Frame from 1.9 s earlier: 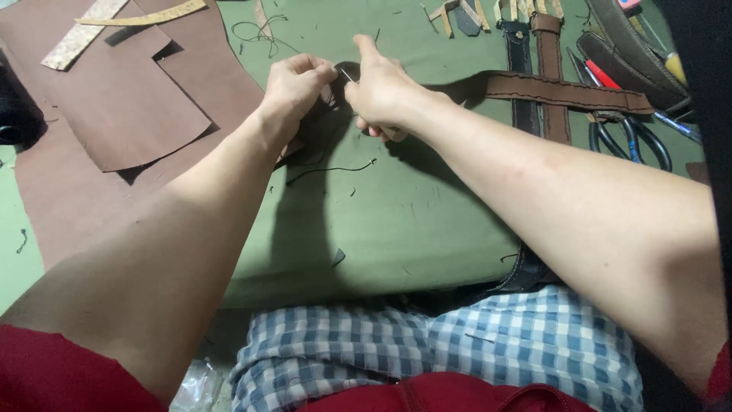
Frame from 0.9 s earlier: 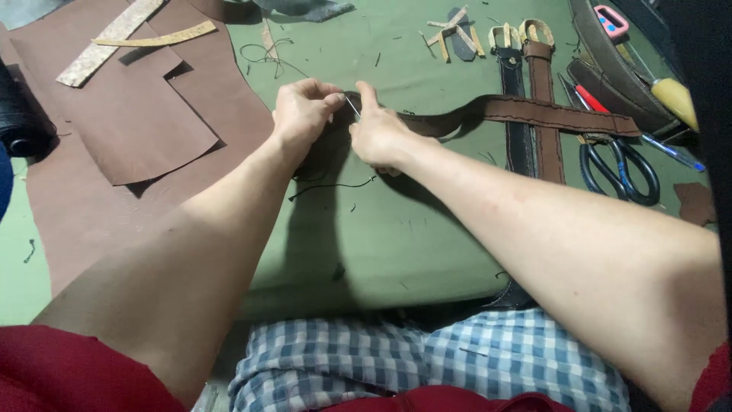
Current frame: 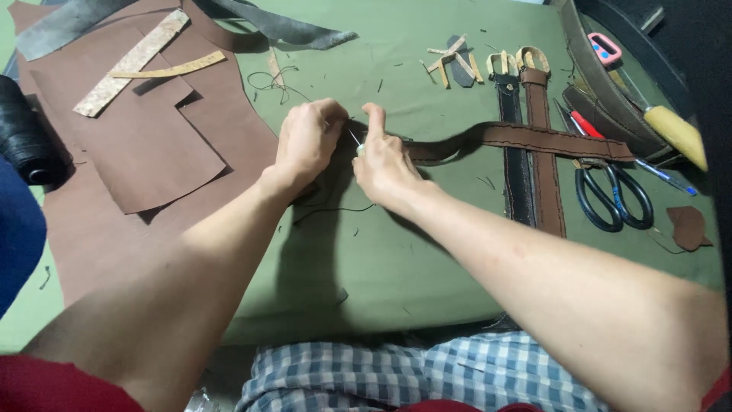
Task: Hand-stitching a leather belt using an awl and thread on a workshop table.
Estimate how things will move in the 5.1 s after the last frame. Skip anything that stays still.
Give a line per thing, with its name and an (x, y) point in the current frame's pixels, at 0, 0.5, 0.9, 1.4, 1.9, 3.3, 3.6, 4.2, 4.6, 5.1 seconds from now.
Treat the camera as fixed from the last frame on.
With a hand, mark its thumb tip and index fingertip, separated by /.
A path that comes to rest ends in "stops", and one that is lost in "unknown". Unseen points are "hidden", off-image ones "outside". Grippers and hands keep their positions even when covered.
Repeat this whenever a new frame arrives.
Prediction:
brown stitched leather belt strap: (448, 149) (440, 149) (439, 132) (440, 128) (440, 129) (443, 127) (448, 129) (440, 130) (445, 136) (434, 139)
wooden-handled stitching awl: (363, 152) (354, 158) (365, 152) (359, 153) (349, 150) (352, 169) (356, 169) (341, 132) (335, 148) (325, 157)
long black stitching thread: (295, 92) (288, 93) (288, 93) (288, 93) (288, 93) (288, 93) (288, 93) (286, 93) (287, 77) (299, 100)
left hand: (335, 123)/(347, 117) (323, 122)/(335, 116) (323, 127)/(335, 122) (324, 125)/(332, 121) (325, 125)/(334, 121) (335, 130)/(335, 120) (342, 130)/(341, 123) (321, 112)/(322, 115) (314, 123)/(309, 122) (302, 135)/(301, 134)
right hand: (361, 162)/(369, 115) (343, 141)/(343, 164) (348, 133)/(352, 138) (340, 133)/(340, 144) (333, 126)/(328, 144) (340, 140)/(338, 157) (342, 143)/(344, 156) (348, 135)/(341, 96) (333, 145)/(347, 94) (324, 160)/(325, 129)

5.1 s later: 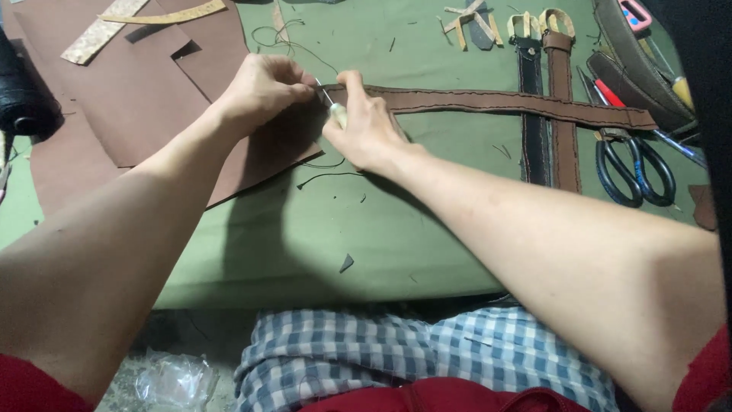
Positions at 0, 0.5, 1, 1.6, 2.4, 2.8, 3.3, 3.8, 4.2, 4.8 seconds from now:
wooden-handled stitching awl: (339, 114) (343, 109) (343, 129) (342, 133) (347, 118) (349, 128) stops
long black stitching thread: (311, 54) (311, 50) (307, 50) (307, 53) (307, 52) (307, 124) (309, 55) (294, 58) (297, 57) (317, 82)
left hand: (314, 92)/(312, 90) (324, 87)/(329, 96) (323, 87)/(330, 83) (320, 92)/(327, 85) (313, 85)/(320, 92) (326, 79)/(352, 90) (320, 79)/(314, 81) (312, 89)/(303, 93) (316, 91)/(303, 92) (312, 71)/(304, 71)
right hand: (338, 117)/(339, 84) (338, 109)/(338, 64) (333, 106)/(342, 81) (333, 108)/(344, 84) (348, 119)/(356, 70) (344, 128)/(364, 73) (348, 127)/(345, 78) (348, 125)/(339, 80) (345, 126)/(333, 85) (344, 131)/(331, 90)

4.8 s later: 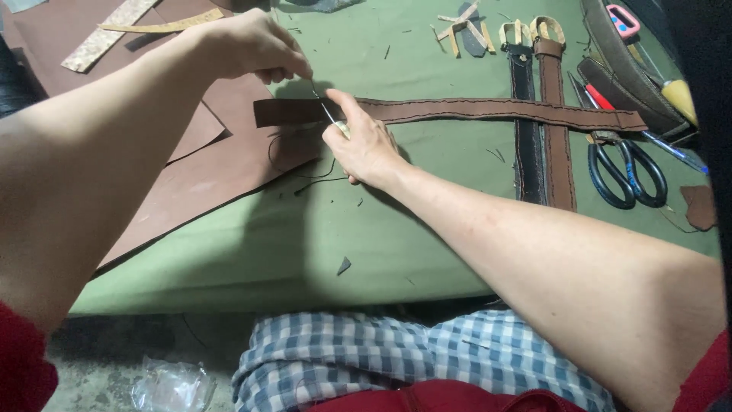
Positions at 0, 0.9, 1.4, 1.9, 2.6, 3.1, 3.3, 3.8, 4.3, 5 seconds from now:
wooden-handled stitching awl: (342, 130) (350, 130) (347, 141) (348, 137) (347, 147) (373, 142) (383, 124) (355, 127) (352, 129) (352, 139)
left hand: (308, 76)/(301, 76) (330, 103)/(324, 99) (319, 87)/(313, 93) (323, 96)/(321, 93) (319, 90)/(318, 94) (315, 93)/(317, 93) (315, 95)/(316, 91) (314, 94)/(314, 98) (318, 93)/(313, 102) (320, 91)/(315, 102)
right hand: (340, 134)/(327, 94) (350, 125)/(336, 99) (340, 106)/(328, 93) (341, 114)/(330, 90) (337, 120)/(329, 91) (357, 113)/(344, 101) (375, 119)/(370, 100) (347, 125)/(326, 88) (344, 125)/(327, 85) (341, 113)/(330, 76)

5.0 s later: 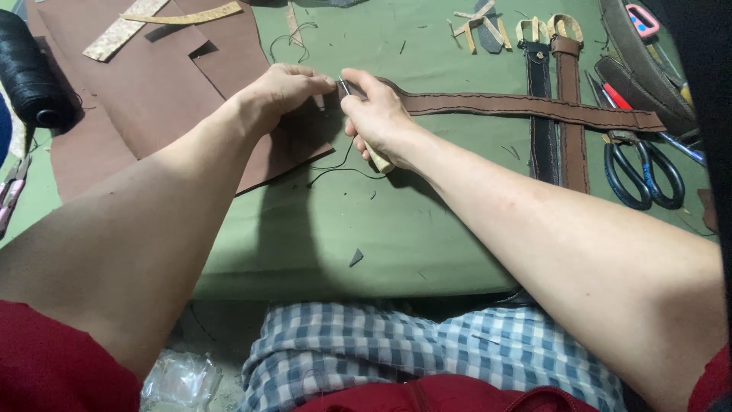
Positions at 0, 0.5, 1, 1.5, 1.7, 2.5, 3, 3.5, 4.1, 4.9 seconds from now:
brown stitched leather belt strap: (469, 103) (469, 102) (471, 102) (470, 105) (469, 103) (467, 100) (474, 97) (465, 96) (361, 100) (467, 96)
wooden-handled stitching awl: (366, 133) (366, 116) (377, 123) (515, 133) (494, 139) (512, 134) hidden hidden hidden hidden
left hand: (335, 85)/(329, 96) (333, 82)/(331, 91) (333, 79)/(330, 88) (320, 90)/(322, 84) (315, 90)/(323, 83) (320, 86)/(336, 75) (320, 90)/(320, 75) (335, 92)/(323, 65) (329, 80)/(325, 90) (334, 101)/(327, 99)
right hand: (356, 106)/(346, 70) (355, 86)/(345, 60) (365, 102)/(378, 63) (512, 141)/(489, 106) (496, 144)/(479, 111) (360, 89)/(355, 96) (339, 78)/(350, 92) (350, 88)/(353, 86) (343, 88)/(347, 87) (346, 94)/(342, 95)

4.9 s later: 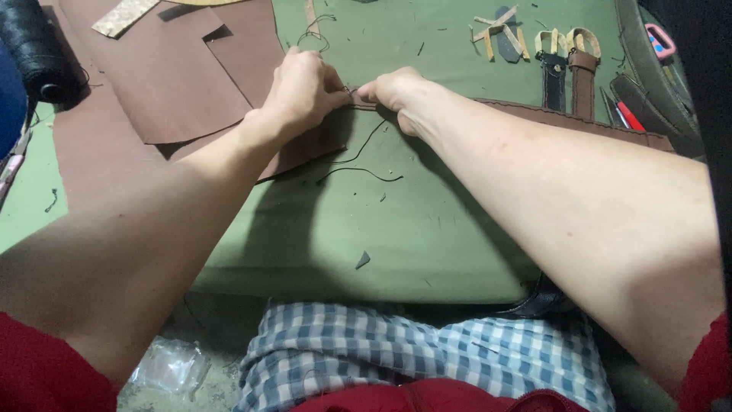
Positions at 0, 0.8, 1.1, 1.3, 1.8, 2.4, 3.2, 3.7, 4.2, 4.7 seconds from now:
brown stitched leather belt strap: (485, 104) (489, 102) (364, 100) (369, 99) (368, 99) (369, 99) (366, 100) (368, 100) (491, 103) (494, 104)
left hand: (349, 98)/(342, 96) (345, 82)/(340, 94) (337, 78)/(334, 90) (338, 78)/(335, 88) (332, 93)/(358, 85) (329, 93)/(356, 83) (352, 88)/(352, 82) (355, 87)/(348, 83) (343, 81)/(341, 82) (335, 73)/(330, 83)
right hand: (362, 93)/(357, 92) (347, 88)/(361, 92) (350, 84)/(349, 89) (350, 83)/(350, 82) (353, 72)/(350, 81) (350, 67)/(352, 78) (361, 83)/(354, 84) (361, 82)/(361, 84) (361, 88)/(367, 92) (353, 90)/(365, 94)

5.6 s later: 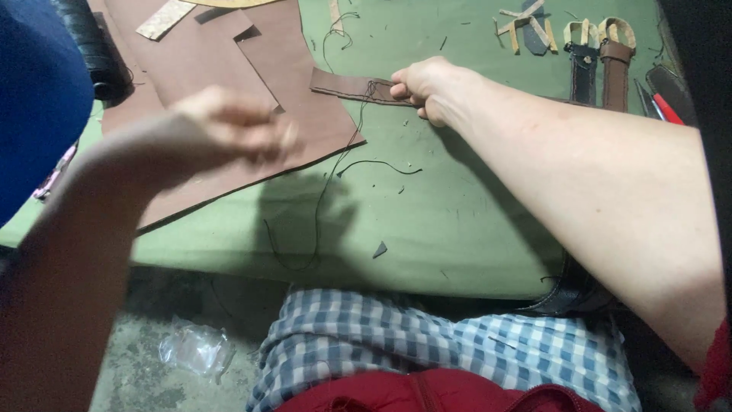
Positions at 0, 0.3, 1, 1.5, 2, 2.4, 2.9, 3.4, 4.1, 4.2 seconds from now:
brown stitched leather belt strap: (387, 92) (508, 98) stops
left hand: (295, 143)/(279, 164) (341, 56)/(363, 49) (366, 78)/(369, 80) (363, 85)/(349, 83) (372, 98)/(366, 95) (355, 87)/(375, 75) (361, 78)/(352, 85) (313, 53)/(311, 52) (294, 45)/(283, 44) (302, 52)/(289, 46)
right hand: (404, 78)/(393, 77) (395, 91)/(390, 74) (393, 94)/(390, 84) (396, 97)/(389, 84) (387, 96)/(387, 81) (394, 93)/(385, 82) (396, 93)/(386, 82) stops

